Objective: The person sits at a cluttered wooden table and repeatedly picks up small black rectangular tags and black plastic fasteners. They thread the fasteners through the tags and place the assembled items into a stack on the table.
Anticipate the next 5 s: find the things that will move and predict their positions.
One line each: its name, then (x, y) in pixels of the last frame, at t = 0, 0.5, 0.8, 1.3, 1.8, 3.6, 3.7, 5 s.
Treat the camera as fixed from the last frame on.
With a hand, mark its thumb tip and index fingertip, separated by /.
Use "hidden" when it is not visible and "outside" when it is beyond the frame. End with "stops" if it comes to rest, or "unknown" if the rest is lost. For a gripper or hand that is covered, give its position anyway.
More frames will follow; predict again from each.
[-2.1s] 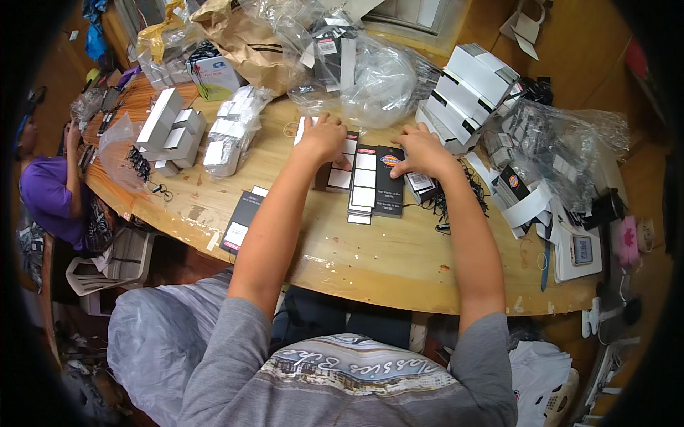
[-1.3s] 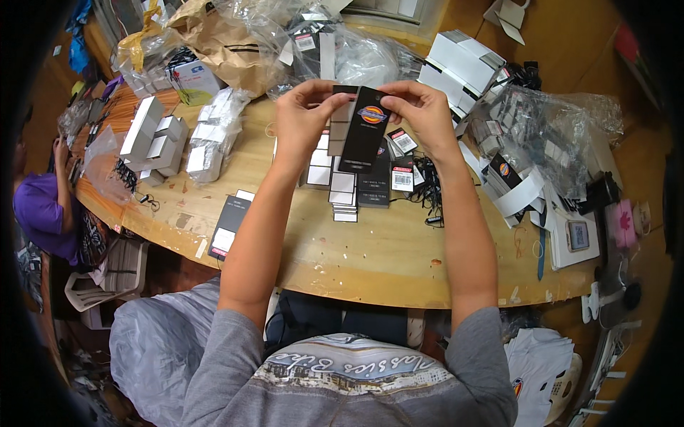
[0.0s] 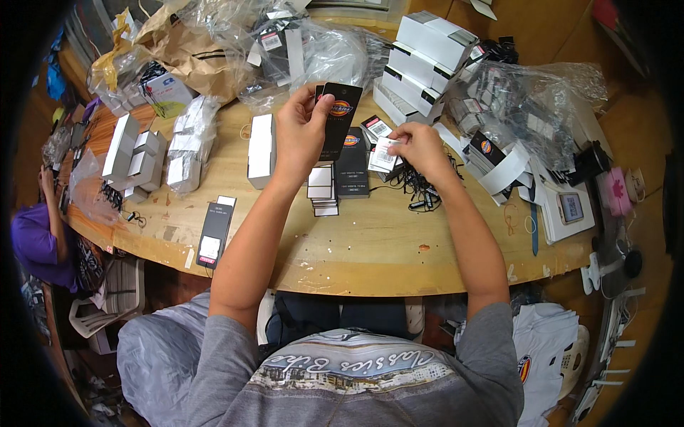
black and white hang tag set: (337, 121) (356, 142) (347, 141) (356, 153) (379, 177) (337, 127) (338, 129) (348, 123)
small barcode tag: (384, 155) (371, 123) (360, 121) (374, 137) (401, 176) (337, 104) (338, 105) hidden
black string fastener: hidden hidden hidden (457, 102) (429, 117) (410, 114) (404, 116) (374, 117)
left hand: (330, 96)/(332, 90) (357, 116)/(357, 104) (347, 107)/(347, 100) (362, 119)/(362, 114) (394, 158)/(404, 143) (322, 95)/(317, 89) (324, 96)/(316, 90) (358, 120)/(353, 109)
right hand: (389, 154)/(394, 139) (406, 115)/(407, 113) (420, 161)/(423, 157) (471, 89)/(463, 91) (429, 95)/(424, 97) (431, 90)/(424, 84) (414, 96)/(408, 89) (378, 120)/(380, 122)

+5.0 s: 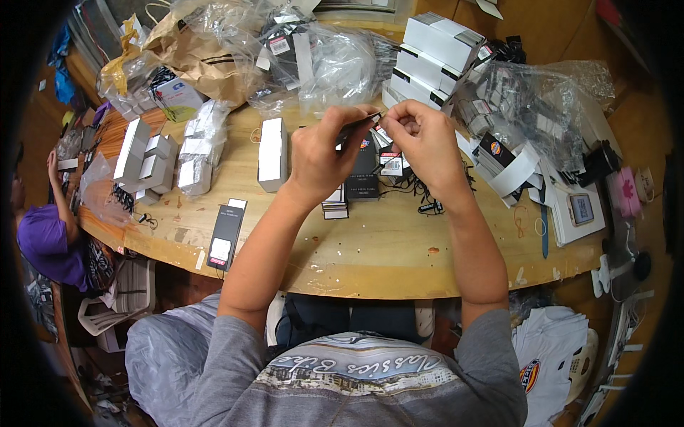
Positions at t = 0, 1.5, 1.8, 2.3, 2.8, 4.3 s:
black and white hang tag set: (357, 126) (357, 111) (364, 105) (368, 114) (352, 115) (358, 136)
black string fastener: (383, 120) (378, 109) (378, 113) (384, 103) (376, 116) (365, 124)
left hand: (367, 123)/(361, 112) (352, 112)/(345, 96) (354, 118)/(356, 97) (351, 126)/(375, 103) (341, 104)/(336, 92) (356, 119)/(357, 109)
right hand: (387, 122)/(389, 125) (385, 113)/(391, 112) (385, 117)/(392, 118) (388, 109)/(394, 109) (380, 119)/(390, 117) (373, 127)/(384, 123)

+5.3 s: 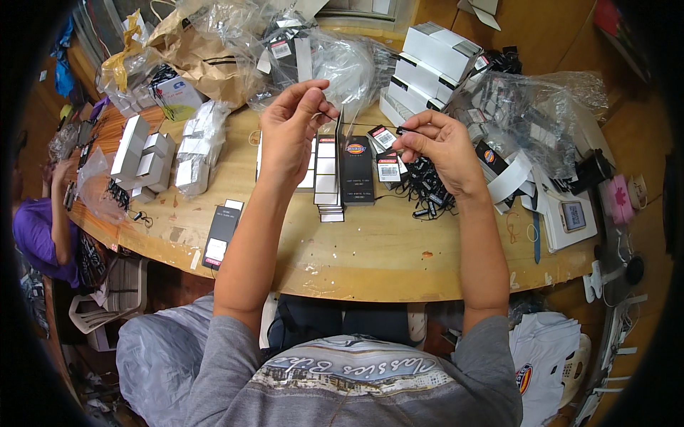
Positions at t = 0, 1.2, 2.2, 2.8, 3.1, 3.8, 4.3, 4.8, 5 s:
black and white hang tag set: (340, 144) (366, 181) (350, 198) (187, 195) (233, 223) stops
small barcode tag: hidden (375, 175) hidden hidden hidden hidden hidden (228, 239) (228, 239)
black string fastener: (374, 125) (389, 135) (379, 195) (245, 266) (250, 282) stops
black and white hang tag set: (358, 170) (358, 170) (358, 170) (358, 170) (358, 170) (361, 155) (347, 142) stops
left hand: (316, 91)/(325, 87) (378, 139)/(364, 122) (370, 206)/(377, 183) (228, 246)/(230, 239) (254, 226)/(275, 213) (306, 143)/(308, 115) (340, 111)/(339, 107) (336, 115)/(340, 105) (338, 112)/(341, 102)
right hand: (407, 136)/(400, 131) (405, 129)/(397, 130) (411, 150)/(405, 142) (288, 317)/(280, 310) (349, 240)/(345, 228) (357, 137)/(359, 116) (376, 133)/(378, 122) (390, 171)/(396, 154) (395, 166)/(403, 153)

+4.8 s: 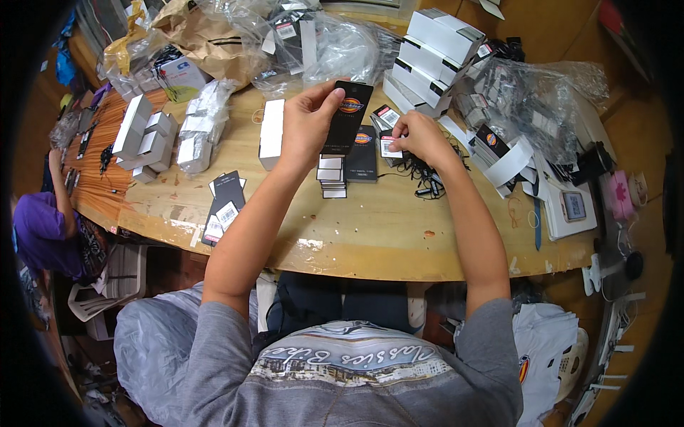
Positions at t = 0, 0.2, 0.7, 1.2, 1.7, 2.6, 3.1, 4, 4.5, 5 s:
black and white hang tag set: (346, 117) (350, 114) (276, 119) (271, 135) (281, 145) (285, 161) (294, 173) (313, 190) (322, 188) (338, 185)
left hand: (342, 90)/(347, 82) (345, 87)/(348, 78) (245, 95)/(248, 73) (239, 109)/(251, 86) (251, 121)/(264, 98) (258, 140)/(269, 115) (272, 150)/(280, 125) (293, 168)/(303, 143) (310, 165)/(317, 146) (331, 153)/(336, 140)

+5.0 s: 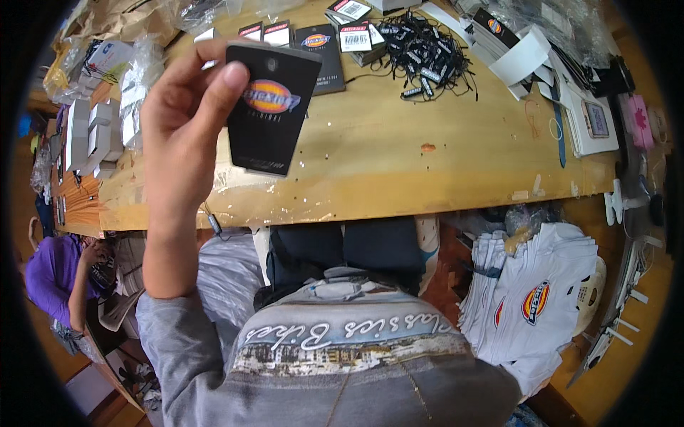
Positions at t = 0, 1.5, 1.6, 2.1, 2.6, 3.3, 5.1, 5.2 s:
black and white hang tag set: (268, 108) (302, 218) (307, 228) (351, 243) (322, 269) (312, 274) (305, 230) (306, 231)
small barcode tag: hidden hidden hidden hidden hidden hidden (405, 100) (407, 119)
black string fastener: hidden (432, 113) (433, 125) (404, 215) (415, 229) (389, 65) hidden hidden
left hand: (234, 66)/(247, 48) (287, 210)/(286, 180) (295, 222)/(295, 193) (348, 235)/(357, 213) (318, 264)/(320, 248) (307, 265)/(307, 255) (285, 221)/(297, 203) (289, 222)/(301, 204)

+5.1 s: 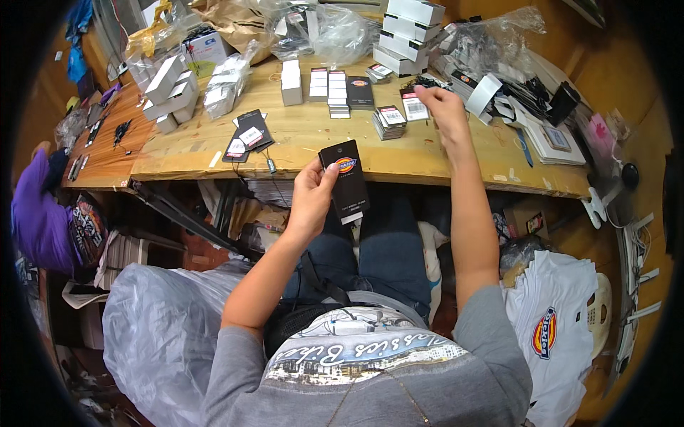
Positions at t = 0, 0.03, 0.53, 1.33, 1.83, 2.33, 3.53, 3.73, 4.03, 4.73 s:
black and white hang tag set: (346, 179) (347, 180) (356, 204) (365, 247) (347, 210) (353, 221) (356, 223) (350, 221) (357, 220) (355, 223)
small barcode tag: (414, 105) (416, 108) (361, 190) (374, 239) (361, 217) (362, 218) hidden hidden hidden hidden
black string fastener: hidden hidden hidden (417, 192) (374, 213) (371, 219) (370, 217) (361, 222) stops
left hand: (335, 164)/(344, 159) (339, 164)/(347, 158) (355, 188)/(359, 179) (370, 232)/(377, 221) (355, 215)/(348, 204) (355, 222)/(359, 209) (342, 220)/(354, 205) (341, 218)/(343, 202) (345, 224)/(350, 212) (344, 227)/(350, 220)
right hand: (415, 88)/(415, 99) (416, 94)/(416, 104) (394, 184)/(392, 176) (418, 196)/(418, 189) (375, 217)/(374, 217) (370, 219)/(372, 223) (371, 220)/(374, 222) (364, 225)/(370, 225) stops

